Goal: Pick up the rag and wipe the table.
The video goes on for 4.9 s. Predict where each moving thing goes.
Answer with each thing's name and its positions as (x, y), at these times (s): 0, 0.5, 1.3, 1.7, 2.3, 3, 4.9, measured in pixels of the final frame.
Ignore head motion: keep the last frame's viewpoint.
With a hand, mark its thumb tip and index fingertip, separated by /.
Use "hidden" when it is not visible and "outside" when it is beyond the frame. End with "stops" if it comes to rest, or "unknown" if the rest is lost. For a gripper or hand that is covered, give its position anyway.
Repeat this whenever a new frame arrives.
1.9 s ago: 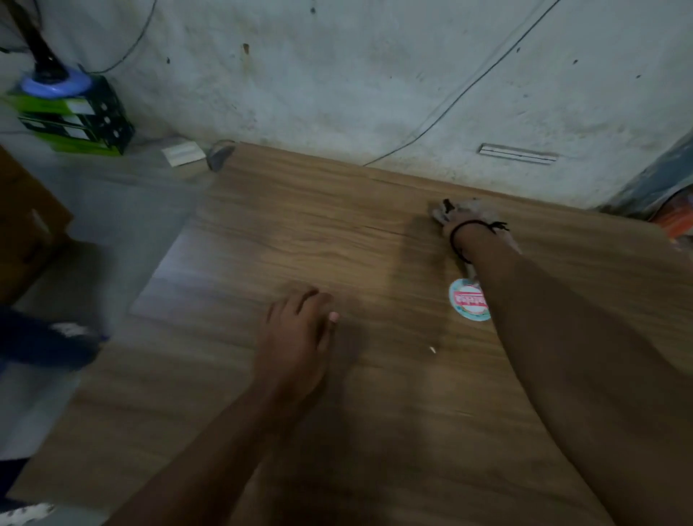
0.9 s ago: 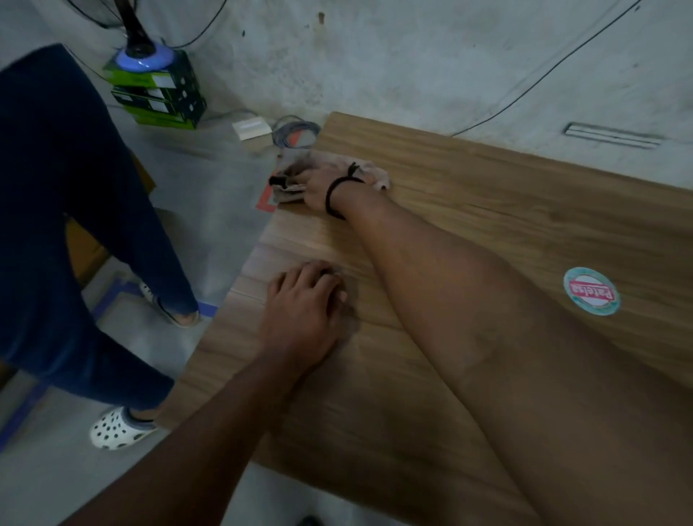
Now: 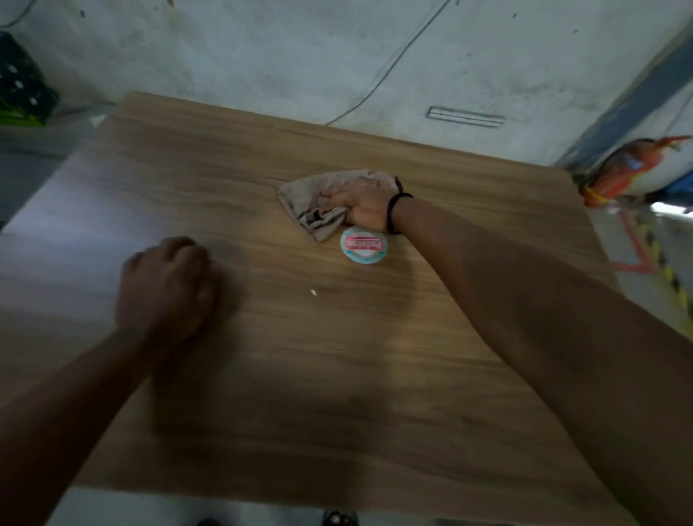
gray-beige cloth rag: (327, 193) (476, 215) (481, 225) (386, 210) (211, 163) (83, 178) hidden
left hand: (211, 265)/(201, 261) (360, 303)/(350, 292) (280, 282)/(285, 274) (92, 242)/(109, 231) (52, 258)/(91, 239) (39, 280)/(61, 273) (258, 308)/(266, 293)
right hand: (343, 213)/(321, 209) (481, 237)/(464, 223) (457, 236)/(460, 221) (344, 216)/(368, 198) (148, 179)/(182, 172) (85, 211)/(71, 209) unknown

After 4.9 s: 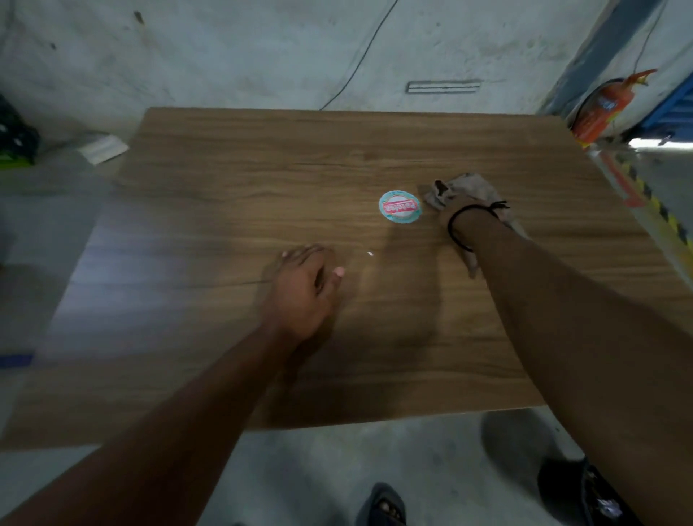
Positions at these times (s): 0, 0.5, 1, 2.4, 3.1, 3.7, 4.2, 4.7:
gray-beige cloth rag: hidden hidden (132, 193) (503, 211) (482, 223) (288, 237) (94, 251) (221, 261)
left hand: (336, 269)/(334, 258) (131, 300)/(147, 286) (77, 278)/(42, 244) (352, 331)/(337, 319) (330, 326)/(329, 315) (65, 375)/(94, 357) (56, 381)/(54, 330) (228, 351)/(220, 300)

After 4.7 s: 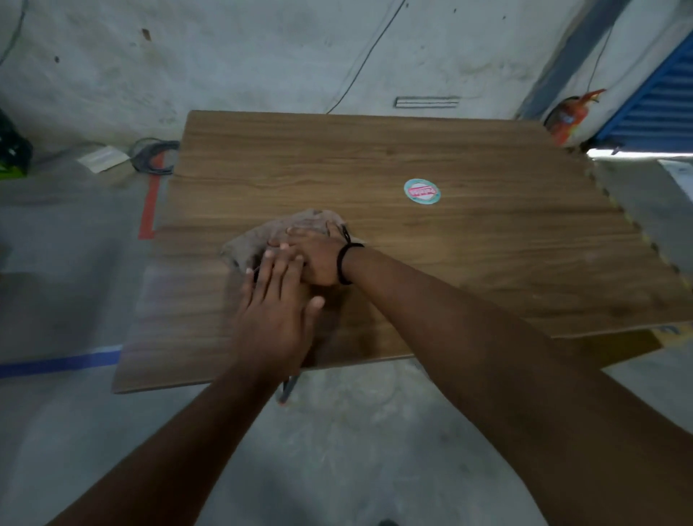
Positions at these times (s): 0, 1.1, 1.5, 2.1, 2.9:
gray-beige cloth rag: (284, 232) (557, 239) (517, 254) (246, 242) (210, 335)
left hand: (316, 291)/(296, 257) (363, 300)/(348, 289) (346, 285)/(340, 268) (107, 308)/(118, 288) (159, 272)/(181, 269)
right hand: (286, 272)/(270, 253) (557, 263)/(542, 242) (481, 273)/(490, 257) (197, 261)/(230, 243) (234, 374)/(203, 375)

